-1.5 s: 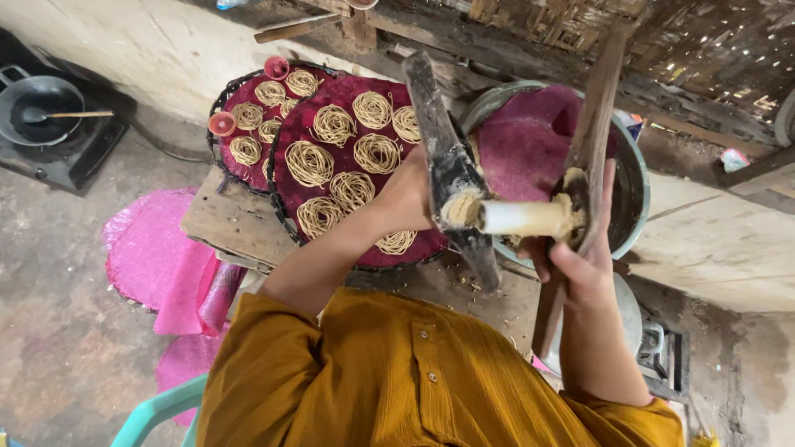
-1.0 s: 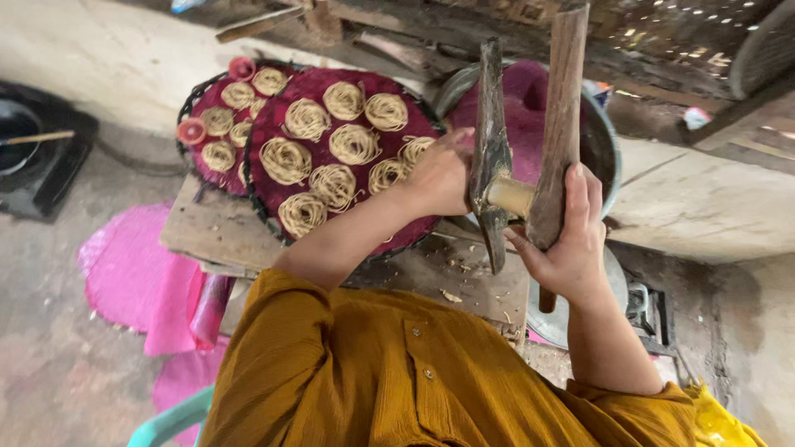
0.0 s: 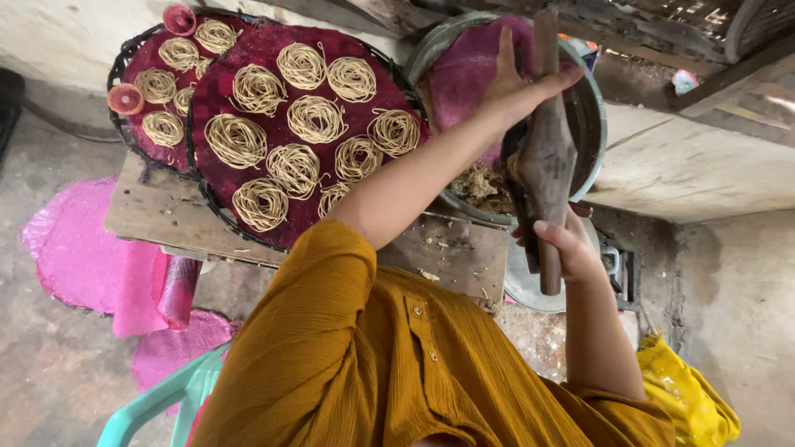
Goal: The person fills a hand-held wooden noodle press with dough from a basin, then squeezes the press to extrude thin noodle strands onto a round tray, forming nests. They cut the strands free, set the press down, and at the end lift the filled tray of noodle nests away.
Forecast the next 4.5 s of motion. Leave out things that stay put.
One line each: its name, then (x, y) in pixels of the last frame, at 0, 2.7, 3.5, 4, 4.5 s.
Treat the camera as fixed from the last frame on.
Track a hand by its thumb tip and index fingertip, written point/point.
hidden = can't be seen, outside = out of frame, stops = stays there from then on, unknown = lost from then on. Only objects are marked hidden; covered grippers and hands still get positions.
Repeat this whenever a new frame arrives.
dark wooden press half with metal barrel: (515, 168) hidden hidden (595, 198) (581, 178)
wooden press half with white plunger: (548, 155) hidden hidden hidden (610, 247)
round pink mesh sheet with dark print: (93, 248) (60, 246) (189, 166) (296, 99) (321, 138)
left hand: (576, 78)/(503, 28) (31, 210)/(24, 213) unknown
right hand: (544, 225)/(533, 202) (493, 180)/(498, 168) (543, 181)/(532, 160) (621, 250)/(607, 209) (588, 261)/(572, 201)

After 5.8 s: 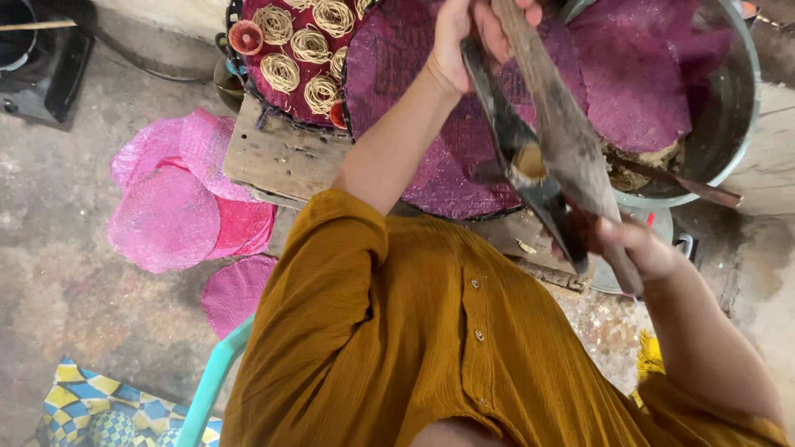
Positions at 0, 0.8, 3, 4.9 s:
dark wooden press half with metal barrel: (522, 164) (503, 148) (409, 121) hidden
wooden press half with white plunger: (569, 143) (560, 158) (465, 128) (398, 60)
left hand: outside/(514, 8) outside/(491, 24) unknown
right hand: (611, 233)/(559, 214) (597, 276)/(578, 248) (530, 203)/(520, 188) (479, 112)/(478, 95)

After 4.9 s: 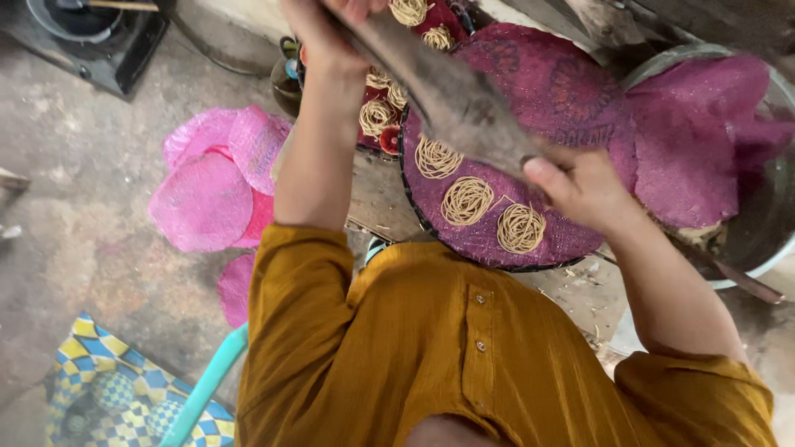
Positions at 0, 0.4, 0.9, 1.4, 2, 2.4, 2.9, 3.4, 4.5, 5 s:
dark wooden press half with metal barrel: hidden (441, 129) (491, 114) (695, 196) (641, 204) (671, 156) (605, 165) (569, 178) (574, 201) (627, 211)
wooden press half with white plunger: (462, 106) (486, 137) (530, 104) outside outside (777, 243) (676, 227) (642, 236) (636, 253) (640, 259)
long wooden spatula: (727, 269) (727, 269) (727, 269) (727, 269) (727, 269) (681, 282) (698, 270) (675, 272) (642, 261) (771, 267)
left hand: outside (343, 1)/(384, 15) (437, 5)/(470, 13) (662, 201)/(666, 186) (646, 224)/(677, 202) (692, 199)/(727, 166) (629, 211)/(652, 170) (590, 198)/(608, 170) (597, 202)/(610, 184) (627, 243)/(642, 210)
right hand: (531, 166)/(531, 147) (542, 190)/(544, 175) (578, 172)/(557, 177) (794, 188)/outside outside (633, 249)/(640, 255) (685, 271)/(691, 286) (655, 276)/(659, 286) (598, 251)/(612, 260) (781, 293)/(765, 273)

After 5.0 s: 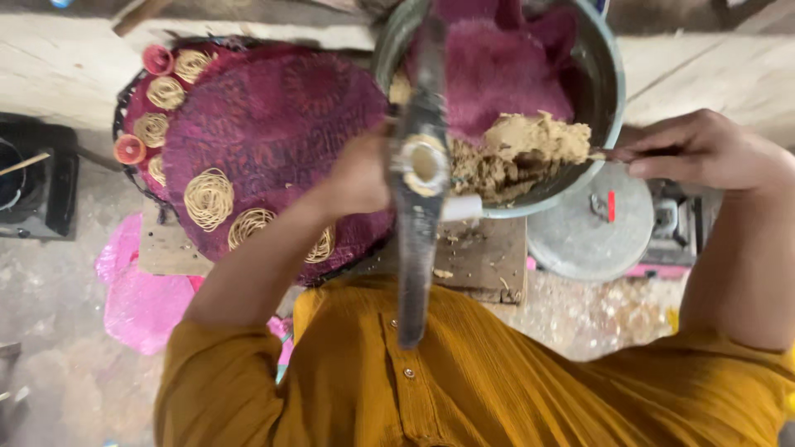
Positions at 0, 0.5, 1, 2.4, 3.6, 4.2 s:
dark wooden press half with metal barrel: (421, 168) (468, 145) (439, 116) (437, 110) (461, 111) (480, 112)
wooden press half with white plunger: (457, 207) (442, 204) (443, 193) (433, 187) (498, 170) (475, 197)
long wooden spatula: (609, 154) (582, 114) (553, 62) (567, 74) (551, 131) (562, 164)
scoop of beige dough: (537, 139) (500, 127) (440, 105) (436, 97) (466, 100) (489, 92)
left hand: (436, 198)/(437, 161) (454, 154)/(452, 142) (436, 133)/(427, 124) (431, 124)/(422, 119) (453, 122)/(446, 111) (466, 125)/(461, 117)
right hand: (634, 174)/(615, 159) (612, 118)/(617, 81) (621, 45)/(639, 20) (618, 68)/(648, 41) (559, 132)/(570, 121) (535, 136)/(554, 134)

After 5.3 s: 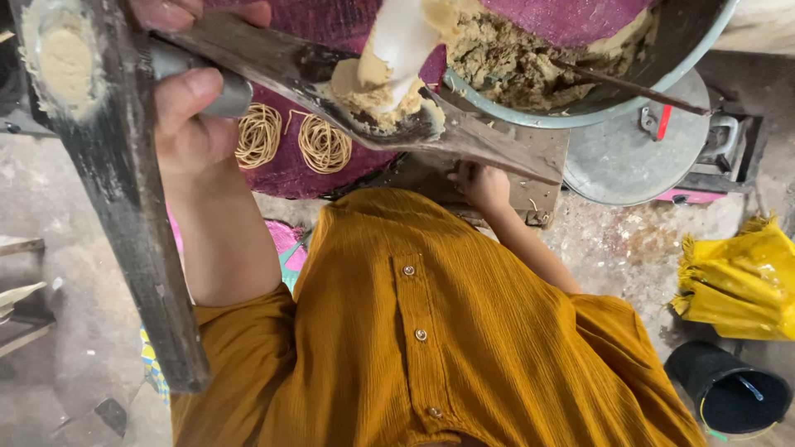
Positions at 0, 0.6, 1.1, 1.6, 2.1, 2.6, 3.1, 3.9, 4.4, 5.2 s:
dark wooden press half with metal barrel: (72, 75) (111, 62) (154, 84) (155, 60) outside (336, 8) outside (563, 129) (520, 57) (472, 37)
wooden press half with white plunger: (379, 106) (413, 107) (419, 128) (425, 124) (507, 64) (532, 47) outside (764, 61) (577, 5) (551, 32)
scoop of beige dough: (65, 62) (101, 46) (124, 48) (146, 51) outside (336, 8) hidden hidden hidden hidden
left hand: (211, 84)/(176, 15) (246, 76)/(226, 10) (259, 101)/(234, 40) (267, 79)/(250, 12) outside (388, 69)/outside (459, 35)/outside outside outside outside
right hand: (453, 166)/(467, 161) (580, 151)/(588, 149) (520, 179)/(515, 166) (541, 175)/(542, 170) (652, 65)/(649, 36) (561, 94)/(482, 30) (519, 105)/outside (747, 182)/(590, 134) (634, 131)/(569, 115) (625, 171)/(602, 129)

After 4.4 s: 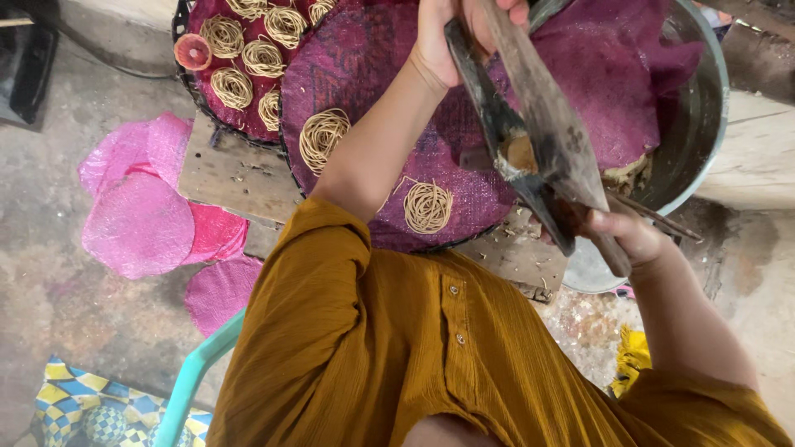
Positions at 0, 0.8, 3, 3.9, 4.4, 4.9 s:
dark wooden press half with metal barrel: (514, 155) (485, 134) (400, 106) (420, 74) (383, 57) hidden
wooden press half with white plunger: (559, 130) (543, 144) (460, 114) (456, 54) (430, 46) (403, 46)
left hand: outside/(498, 7) outside/(450, 6) outside unknown
right hand: (592, 224)/(539, 204) (579, 254)/(561, 219) (513, 191)/(511, 175) (507, 102)/(499, 135) (489, 103)/(500, 115) (475, 104)/(485, 100)

